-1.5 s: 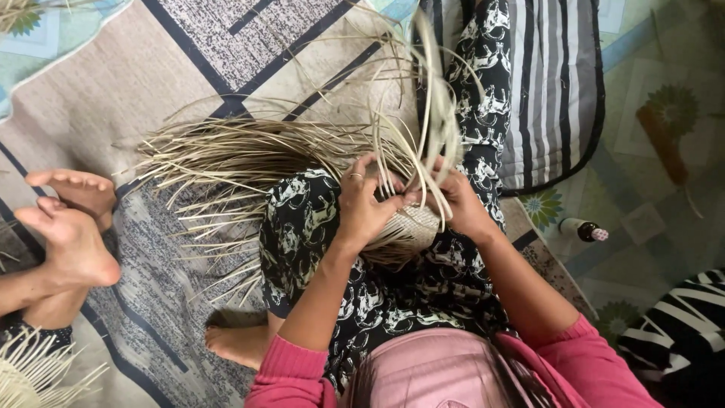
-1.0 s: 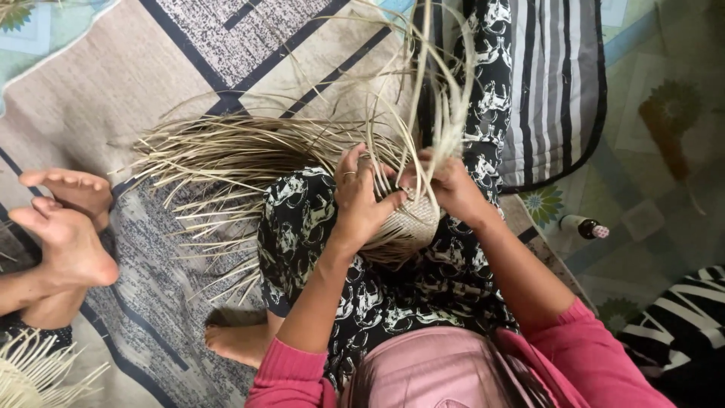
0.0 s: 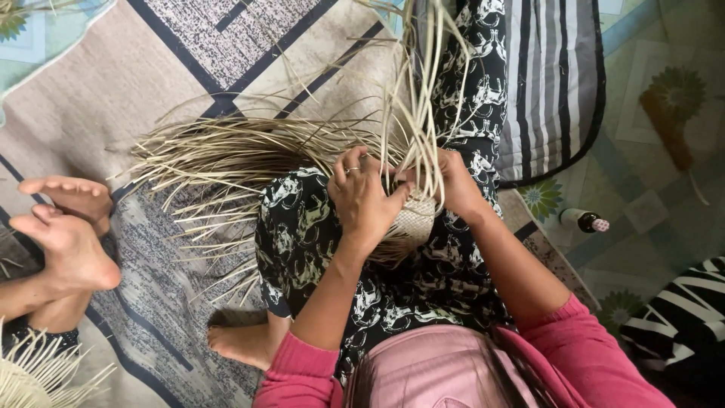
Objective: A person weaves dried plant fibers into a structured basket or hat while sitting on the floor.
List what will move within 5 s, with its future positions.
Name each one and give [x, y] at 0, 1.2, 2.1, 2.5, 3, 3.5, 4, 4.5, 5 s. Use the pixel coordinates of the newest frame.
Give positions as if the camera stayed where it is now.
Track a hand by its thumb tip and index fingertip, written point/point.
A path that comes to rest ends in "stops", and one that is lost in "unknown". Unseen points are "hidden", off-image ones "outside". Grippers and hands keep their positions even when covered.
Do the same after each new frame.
left hand: [409, 185]/[386, 175] [406, 178]/[387, 170] [401, 175]/[386, 174] [399, 176]/[389, 172] [319, 108]/[312, 106] [289, 96]/[246, 81] [433, 225]/[436, 201] [397, 178]/[409, 168] [408, 174]/[400, 171]
right hand: [404, 185]/[407, 183] [403, 172]/[399, 166] [419, 156]/[419, 154] [392, 223]/[392, 182] [491, 202]/[504, 190] [514, 187]/[538, 155] [402, 172]/[411, 169] [415, 167]/[412, 168] [414, 174]/[416, 161]

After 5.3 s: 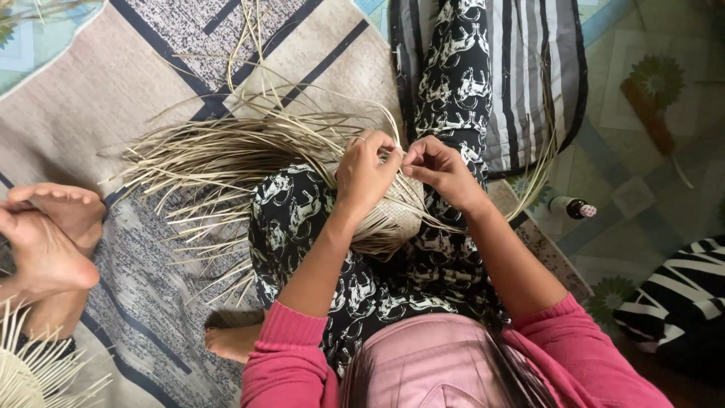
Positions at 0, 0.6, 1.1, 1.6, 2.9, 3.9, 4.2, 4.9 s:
partly woven straw basket with long loose fibers: [389, 207] [385, 209] [383, 210] [388, 209] [384, 204] [380, 202] [387, 186] [384, 181]
left hand: [397, 153]/[392, 151] [346, 86]/[346, 95] outside/[17, 212] [380, 174]/[384, 173] [340, 225]/[337, 205] [337, 225]/[344, 219] [338, 221]/[341, 219] [213, 202]/[216, 194]
right hand: [402, 175]/[403, 164] [402, 176]/[401, 167] [412, 170]/[403, 170] [410, 182]/[406, 168] [405, 177]/[398, 169] [374, 190]/[369, 180] [329, 213]/[336, 204] [339, 201]/[332, 192]

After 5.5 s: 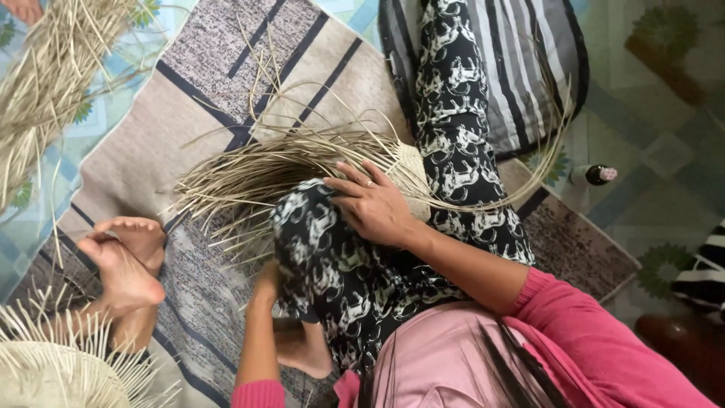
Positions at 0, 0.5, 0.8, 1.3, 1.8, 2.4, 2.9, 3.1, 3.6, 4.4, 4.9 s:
partly woven straw basket with long loose fibers: [392, 185] [391, 192] [386, 197] [380, 205] [378, 206] [385, 206] [388, 203] [387, 202] [385, 204] [388, 206] [393, 203]
left hand: [115, 267]/[137, 257] [302, 226]/[299, 212] [372, 201]/[350, 179] [377, 201]/[343, 166] [373, 207]/[346, 165] [393, 204]/[352, 171] [388, 188]/[354, 160] [387, 188]/[354, 159] [386, 189]/[371, 176] [382, 205]/[354, 170] [388, 199]/[364, 180]
right hand: [343, 209]/[333, 200] [350, 209]/[320, 180] [353, 211]/[337, 178] [423, 222]/[420, 213] [317, 132]/[315, 143] [381, 141]/[365, 106] [408, 214]/[415, 166] [408, 199]/[414, 165] [403, 195]/[404, 165] [383, 200]/[368, 189] [373, 206]/[374, 198]

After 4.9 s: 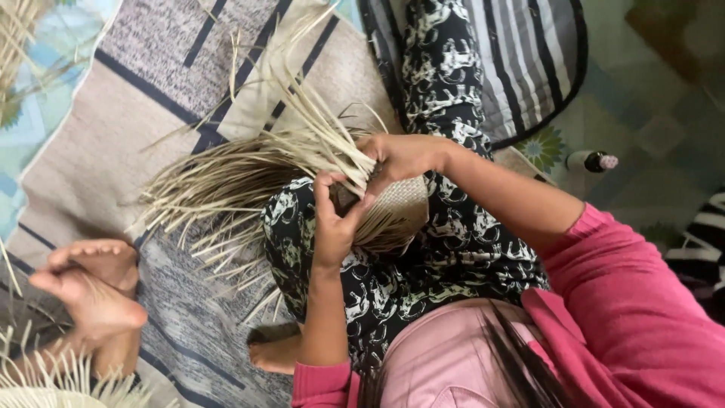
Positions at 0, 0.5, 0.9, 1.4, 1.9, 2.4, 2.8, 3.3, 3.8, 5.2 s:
partly woven straw basket with long loose fibers: [389, 203] [400, 203] [403, 204] [397, 197] [386, 194] [385, 186] [386, 188] [389, 192] [385, 187] [380, 211]
left hand: [382, 197]/[354, 179] [390, 200]/[364, 180] [380, 193]/[347, 154] [383, 194]/[371, 170] [375, 190]/[366, 168] [373, 187]/[364, 167] [369, 189]/[365, 165] [379, 193]/[366, 173] [373, 183]/[363, 163] [364, 176]/[354, 173]
right hand: [367, 207]/[368, 198] [361, 195]/[370, 180] [387, 201]/[398, 187] [398, 147]/[398, 124] [419, 149]/[421, 149] [409, 152]/[415, 150] [413, 152]/[417, 152] [417, 156]/[421, 155] [421, 185]/[420, 169] [377, 189]/[369, 175]

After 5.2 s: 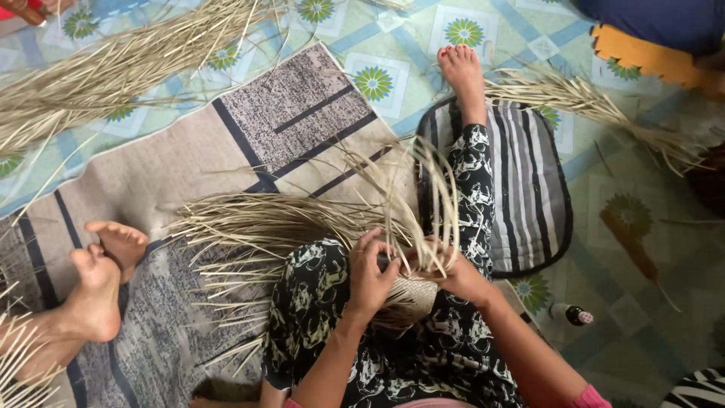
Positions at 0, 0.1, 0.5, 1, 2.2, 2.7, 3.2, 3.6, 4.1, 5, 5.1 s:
left hand: [398, 263]/[391, 258] [399, 265]/[389, 257] [404, 264]/[392, 259] [409, 262]/[394, 251] [409, 258]/[394, 248] [404, 249]/[391, 252] [404, 251]/[393, 249] [403, 249]/[395, 244] [398, 236]/[385, 231] [354, 211]/[356, 211] [351, 205]/[351, 203]
right hand: [411, 274]/[408, 260] [414, 267]/[409, 258] [406, 265]/[405, 260] [410, 254]/[407, 250] [414, 257]/[417, 255] [416, 264]/[414, 258] [408, 240]/[410, 234] [415, 240]/[417, 239] [401, 240]/[400, 232] [459, 314]/[463, 292] [469, 322]/[475, 299]

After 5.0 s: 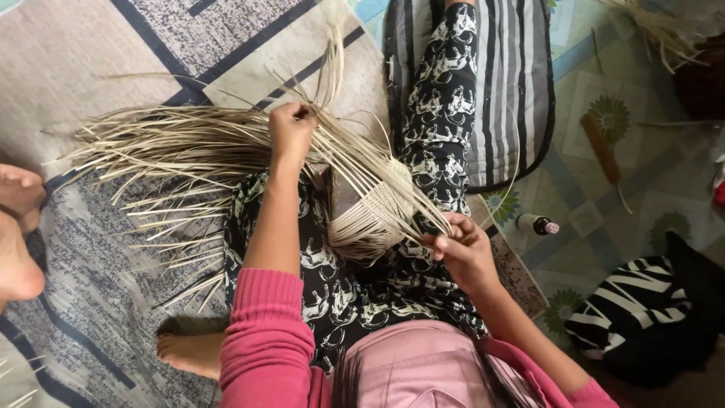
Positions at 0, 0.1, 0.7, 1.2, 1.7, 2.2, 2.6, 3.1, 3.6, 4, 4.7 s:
partly woven straw basket with long loose fibers: [370, 209] [369, 210] [374, 208] [377, 206] [380, 204] [392, 199] [378, 202] [375, 208] [374, 210] [373, 213] [382, 208]
left hand: [313, 117]/[317, 116] [310, 108]/[310, 106] [211, 64]/[143, 67] [403, 203]/[398, 182] [405, 200]/[394, 178] [322, 187]/[309, 174] [337, 172]/[341, 172] [387, 172]/[383, 174] [292, 255]/[297, 250] [219, 319]/[219, 319] [355, 199]/[355, 198]
right hand: [438, 240]/[443, 216] [447, 247]/[454, 222] [465, 202]/[486, 160] [395, 173]/[386, 167] [396, 170]/[396, 172] [320, 200]/[308, 199] [401, 122]/[395, 110] [397, 162]/[399, 133] [396, 161]/[402, 131] [397, 162]/[399, 139] [398, 174]/[392, 168]

